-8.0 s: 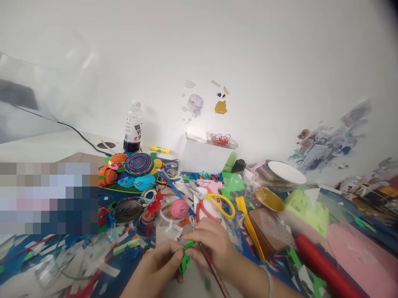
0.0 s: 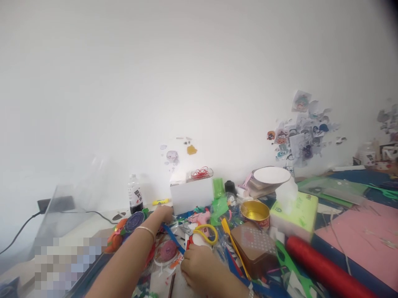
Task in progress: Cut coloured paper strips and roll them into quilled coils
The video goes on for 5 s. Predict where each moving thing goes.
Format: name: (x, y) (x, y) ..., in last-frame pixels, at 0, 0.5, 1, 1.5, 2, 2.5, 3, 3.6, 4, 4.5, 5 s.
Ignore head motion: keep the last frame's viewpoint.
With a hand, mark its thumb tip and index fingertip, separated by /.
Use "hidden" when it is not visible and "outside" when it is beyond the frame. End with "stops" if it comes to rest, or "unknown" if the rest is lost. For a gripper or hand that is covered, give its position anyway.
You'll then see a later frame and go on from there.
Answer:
gold corrugated paper strip: hidden (172, 210) (181, 238) (182, 240) (184, 241) (183, 245) (182, 246) (180, 244) (186, 235) (186, 243) (181, 242)
left hand: (176, 215)/(176, 211) (173, 212)/(174, 211) (179, 244)/(185, 239) (179, 247)/(183, 236) (184, 256)/(187, 239) (185, 262)/(186, 244) (180, 249)/(186, 251) (180, 246)/(186, 248) (175, 242)/(180, 242) (181, 252)/(183, 237) (171, 247)/(181, 239)
right hand: (184, 272)/(188, 273) (190, 246)/(187, 245) (190, 245)/(188, 240) (189, 243)/(187, 239) (192, 240)/(187, 243) (189, 245)/(184, 246) (188, 246)/(184, 249) (191, 246)/(183, 243) (197, 233)/(195, 228) (188, 243)/(192, 243) (187, 246)/(193, 254)

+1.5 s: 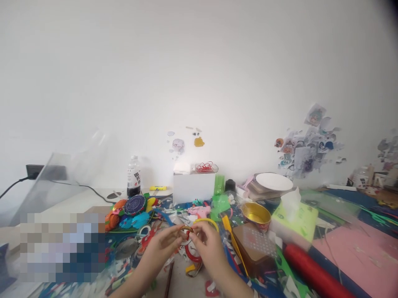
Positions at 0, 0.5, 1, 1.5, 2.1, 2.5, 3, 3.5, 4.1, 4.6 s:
gold corrugated paper strip: (186, 229) (188, 231) (188, 235) (187, 236) (186, 234) (191, 226) (191, 233) (185, 231) (179, 235) (176, 230)
left hand: (185, 237)/(187, 225) (189, 246)/(191, 229) (188, 251)/(190, 235) (188, 239)/(190, 241) (188, 236)/(191, 239) (180, 231)/(183, 231) (188, 242)/(187, 227) (177, 236)/(186, 229) (185, 235)/(184, 246) (175, 232)/(174, 240)
right hand: (193, 234)/(191, 230) (198, 231)/(191, 234) (196, 236)/(190, 236) (194, 236)/(189, 239) (198, 238)/(189, 233) (204, 226)/(201, 220) (192, 234)/(196, 235) (190, 236)/(196, 245) (187, 238)/(192, 249) (187, 236)/(192, 249)

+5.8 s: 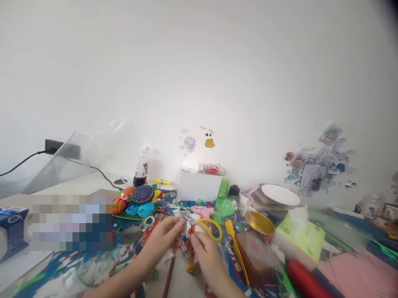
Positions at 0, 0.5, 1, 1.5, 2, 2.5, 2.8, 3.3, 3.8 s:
gold corrugated paper strip: (187, 226) (188, 235) (187, 226) (180, 223) (193, 226) (192, 234) (196, 229) (192, 228) (192, 237)
left hand: (188, 221)/(182, 232) (195, 241)/(194, 238) (178, 222)/(184, 221) (166, 210)/(171, 211) (183, 229)/(187, 223) (196, 245)/(197, 250) (190, 231)/(184, 243) (193, 233)/(188, 244) (190, 241)/(192, 249)

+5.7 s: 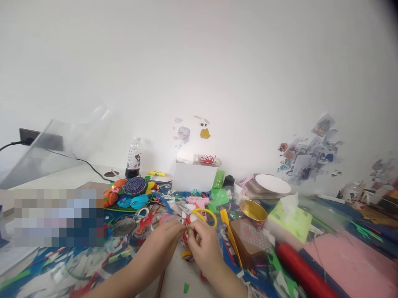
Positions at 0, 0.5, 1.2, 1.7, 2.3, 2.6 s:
gold corrugated paper strip: hidden hidden (176, 210) (170, 225) (165, 205) (163, 209)
scissors with red and yellow handles: (195, 219) (195, 219) (192, 220) (195, 214) (186, 225) (182, 230)
left hand: (181, 231)/(185, 242) (184, 235)/(187, 247) (178, 218)/(179, 224) (175, 213)/(178, 215) (165, 208)/(168, 212) (164, 209)/(168, 217)
right hand: (193, 232)/(191, 241) (192, 230)/(190, 243) (196, 227)/(196, 211) (203, 218)/(198, 205) (182, 240)/(189, 206) (182, 241)/(185, 210)

